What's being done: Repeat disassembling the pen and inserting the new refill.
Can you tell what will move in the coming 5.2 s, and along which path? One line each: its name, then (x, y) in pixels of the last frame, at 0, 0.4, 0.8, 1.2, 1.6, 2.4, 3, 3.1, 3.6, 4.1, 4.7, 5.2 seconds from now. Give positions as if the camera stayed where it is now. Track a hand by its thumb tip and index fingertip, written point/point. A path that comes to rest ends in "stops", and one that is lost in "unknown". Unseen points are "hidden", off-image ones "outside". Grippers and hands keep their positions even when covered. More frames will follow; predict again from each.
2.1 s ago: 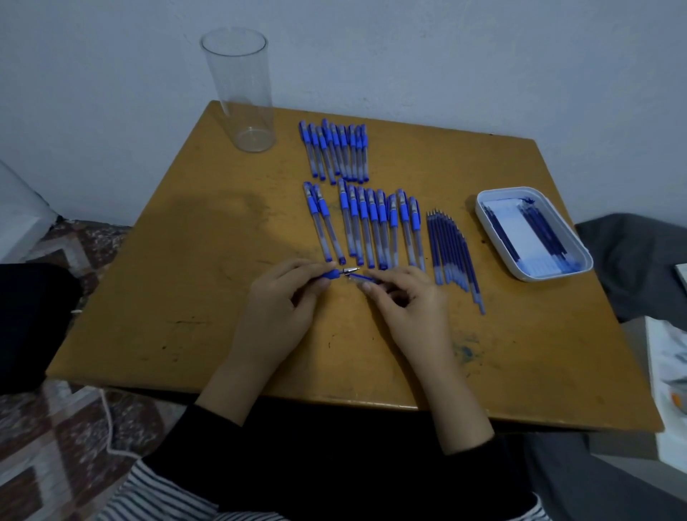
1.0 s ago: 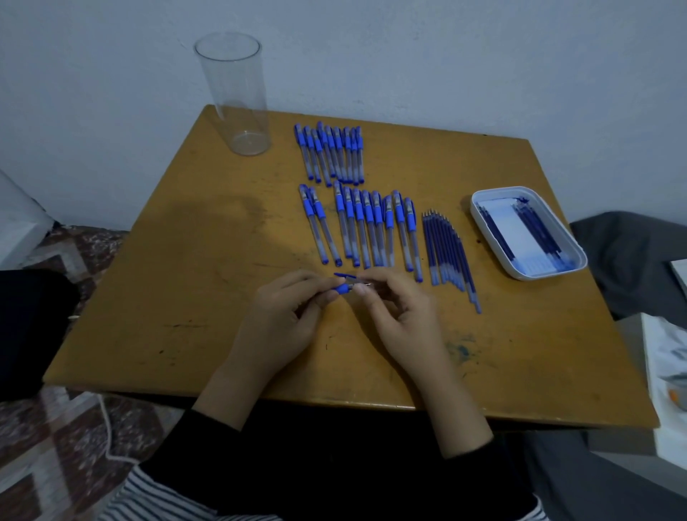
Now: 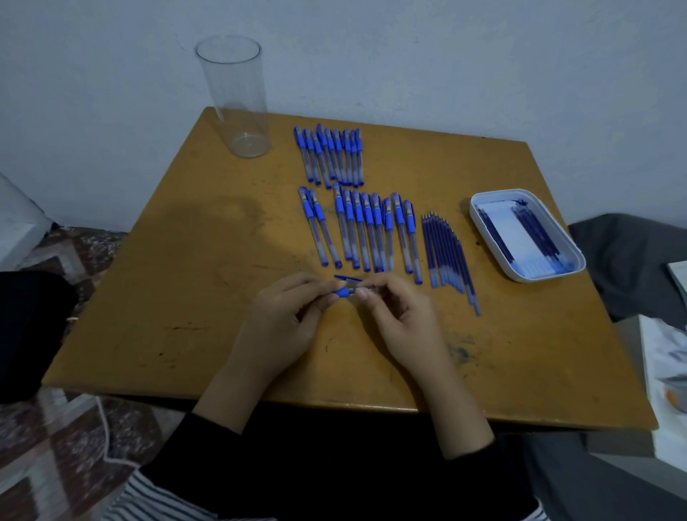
clear pen barrel with blue grip: (337, 293) (337, 294) (336, 292) (320, 279) (321, 281) (333, 291) (331, 285) (333, 286) (335, 286) (334, 284) (368, 245) (370, 243)
silver pen tip cone: (359, 290) (360, 291) (360, 288) (362, 296) (359, 303) stops
blue ink refill: hidden hidden hidden (343, 273) (344, 274) (357, 286) (367, 276) (366, 277) (374, 273) (401, 263) (497, 263) (467, 272)
left hand: (330, 295)/(338, 280) (331, 293)/(338, 280) (327, 292)/(335, 280) (313, 283)/(320, 269) (315, 285)/(323, 270) (326, 291)/(334, 278) (324, 287)/(332, 272) (326, 289)/(334, 273) (330, 290)/(335, 271) (328, 290)/(336, 271) (367, 248)/(374, 231) (375, 244)/(380, 228)
right hand: (358, 293)/(355, 286) (358, 297)/(357, 284) (365, 293)/(362, 284) (366, 299)/(357, 292) (357, 309)/(347, 295) (364, 295)/(366, 265) (382, 282)/(392, 260) (377, 286)/(380, 266) (397, 275)/(392, 253) (419, 266)/(419, 249) (510, 248)/(502, 227) (476, 264)/(471, 249)

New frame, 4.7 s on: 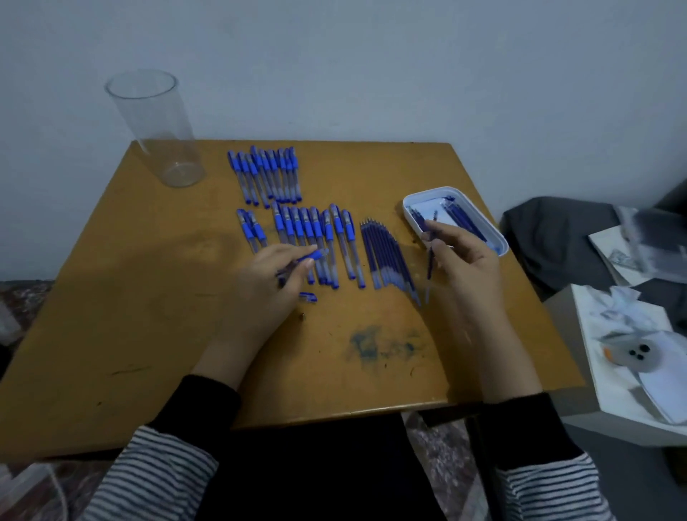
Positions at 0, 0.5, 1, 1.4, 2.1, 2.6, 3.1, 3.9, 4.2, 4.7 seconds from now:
clear pen barrel with blue grip: (307, 258) (309, 256) (315, 258) (320, 263) (324, 266) (326, 268) (327, 268) (324, 268) stops
blue ink refill: (430, 258) (409, 268) (407, 270) (411, 275) stops
blue ink refill: hidden hidden hidden hidden hidden (432, 231) (433, 233) (388, 239) (389, 237) (383, 236)
left hand: (306, 261)/(311, 244) (314, 256)/(317, 240) (316, 259)/(321, 242) (322, 263)/(326, 247) (328, 267)/(331, 251) (328, 268)/(331, 253) (331, 268)/(333, 251) (329, 268)/(333, 251) (327, 267)/(330, 252) (324, 267)/(327, 252)
right hand: (437, 242)/(427, 224) (413, 261)/(407, 248) (407, 257)/(406, 248) (452, 238)/(446, 226) (436, 245)/(431, 235) (444, 241)/(437, 235) (447, 241)/(435, 235) (383, 242)/(384, 234) (382, 239)/(385, 232) (374, 243)/(377, 232)

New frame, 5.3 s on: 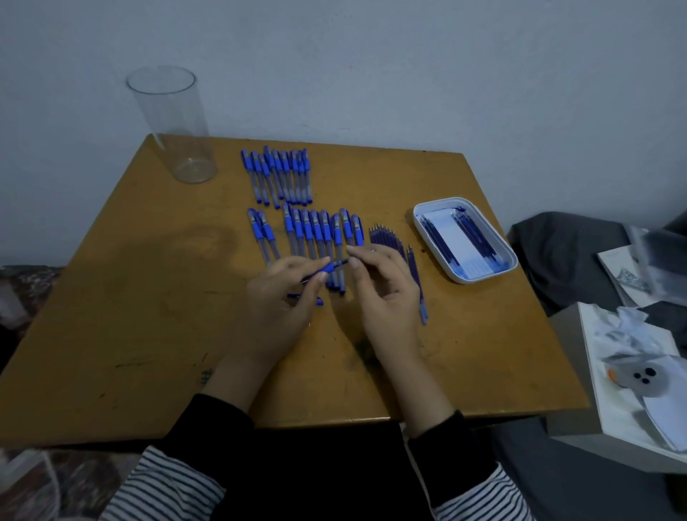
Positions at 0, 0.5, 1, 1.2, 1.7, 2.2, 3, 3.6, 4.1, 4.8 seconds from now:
clear pen barrel with blue grip: (318, 273) (293, 283) (266, 302) (266, 312) (267, 314) stops
silver pen tip cone: hidden (306, 321) (302, 318) (302, 320) (305, 301) (294, 306) (296, 310) (294, 313) (293, 316) (293, 308)
blue ink refill: (342, 262) (317, 274) (293, 290) (292, 300) (292, 303) hidden hidden hidden hidden hidden
left hand: (320, 273)/(323, 254) (293, 283)/(298, 267) (267, 303)/(271, 285) (266, 316)/(271, 297) (266, 316)/(271, 298) (267, 317)/(272, 299) (271, 321)/(274, 302) (270, 322)/(274, 305) (269, 323)/(276, 305) (264, 319)/(269, 304)
right hand: (357, 261)/(350, 246) (338, 281)/(336, 254) (306, 322)/(306, 307) (302, 323)/(300, 308) (313, 304)/(310, 288) (299, 310)/(292, 300) (298, 313)/(293, 302) (296, 312)/(291, 303) (298, 318)/(291, 304) (307, 309)/(304, 294)

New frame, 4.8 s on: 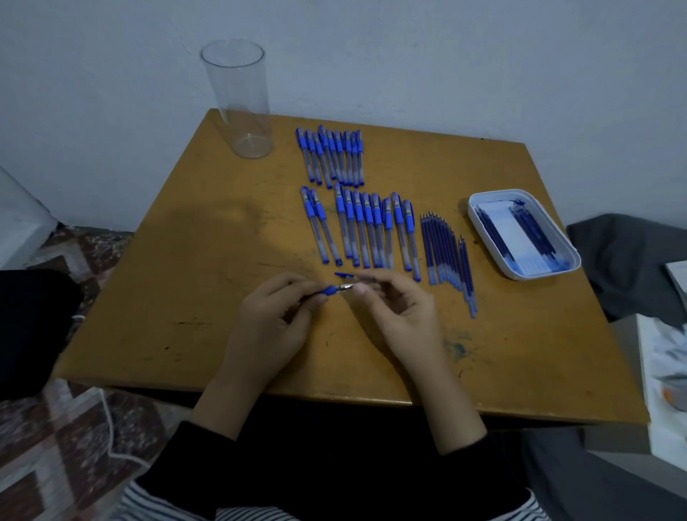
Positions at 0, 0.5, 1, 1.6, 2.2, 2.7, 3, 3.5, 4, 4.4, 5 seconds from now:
clear pen barrel with blue grip: (321, 292) (309, 285) (314, 289) (324, 291) (325, 289) (322, 260) (315, 222) (303, 211) (302, 216) stops
pen cap with blue clip: (347, 275) (354, 278) (353, 276) (351, 279) (347, 280) (351, 237) (317, 186) (297, 182) (297, 190) (301, 195) (301, 195)
silver pen tip cone: (346, 287) (335, 277) (340, 281) hidden hidden hidden hidden hidden hidden hidden hidden
left hand: (316, 294)/(321, 280) (308, 287)/(315, 272) (313, 294)/(320, 278) (317, 293)/(322, 276) (313, 290)/(321, 274) (301, 251)/(311, 243) (277, 222)/(278, 204) (278, 201)/(271, 178) (278, 201)/(272, 178) (278, 200)/(272, 178) (283, 189)/(278, 169)
right hand: (359, 289)/(356, 274) (362, 287)/(363, 271) (375, 279)/(367, 271) (364, 285)/(366, 269) (359, 286)/(360, 275) (357, 241)/(359, 234) (320, 184)/(316, 177) (294, 179)/(292, 173) (292, 186)/(290, 180) (317, 168)/(310, 161) (359, 168)/(358, 160)

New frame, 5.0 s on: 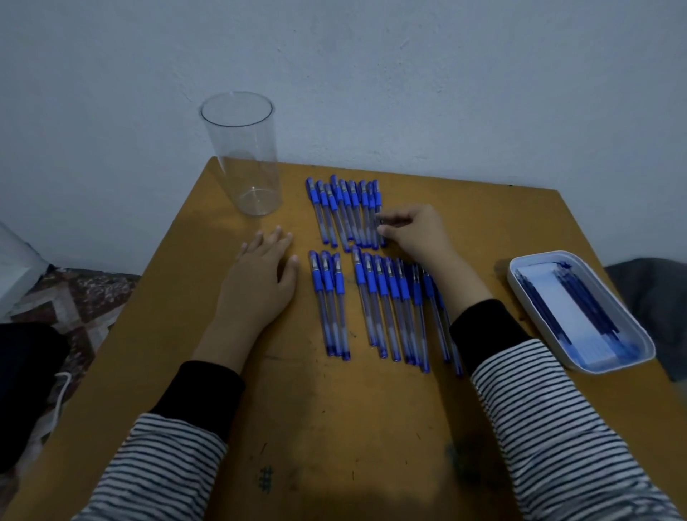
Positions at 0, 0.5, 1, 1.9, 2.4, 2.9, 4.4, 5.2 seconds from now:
clear pen barrel with blue grip: (380, 213) (385, 213) (389, 231) (342, 311) (367, 371) (369, 374) (340, 365) (360, 380)
pen cap with blue clip: (376, 189) (379, 190) (371, 205) (358, 286) (400, 363) (401, 367) (402, 398) (392, 406)
silver pen tip cone: hidden hidden hidden hidden hidden hidden (377, 370) (395, 390)
left hand: (292, 255)/(287, 229) (292, 255)/(288, 230) (286, 259)/(285, 241) (341, 333)/(341, 296) (376, 398)/(382, 369) (375, 389)/(392, 378) (355, 386)/(355, 361) (368, 402)/(368, 378)
right hand: (379, 226)/(377, 216) (390, 225)/(384, 219) (400, 247)/(395, 236) (383, 360)/(397, 315) (399, 372)/(409, 353) (400, 375)/(418, 376) (396, 397)/(406, 384) (411, 400)/(410, 375)

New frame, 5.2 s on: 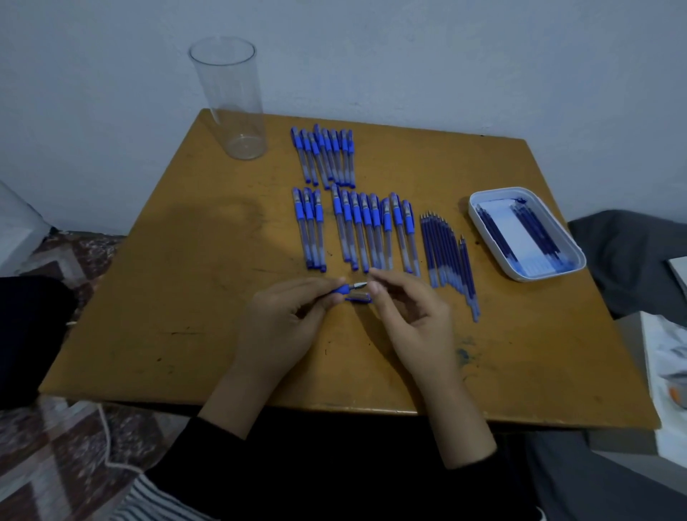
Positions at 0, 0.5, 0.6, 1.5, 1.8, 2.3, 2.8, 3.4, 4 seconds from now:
silver pen tip cone: (360, 285) (366, 293) (364, 295) (367, 289) (369, 290) (381, 284) (379, 289) (383, 289) (382, 294)
blue ink refill: hidden hidden hidden hidden hidden (353, 280) (351, 279) (355, 286) (371, 283)
right hand: (371, 287)/(371, 270) (364, 295)/(364, 278) (364, 292)/(360, 283) (361, 293)/(359, 278) (362, 295)/(361, 282) (385, 286)/(380, 276) (384, 289)/(377, 271) (391, 290)/(384, 269) (391, 282)/(383, 279)

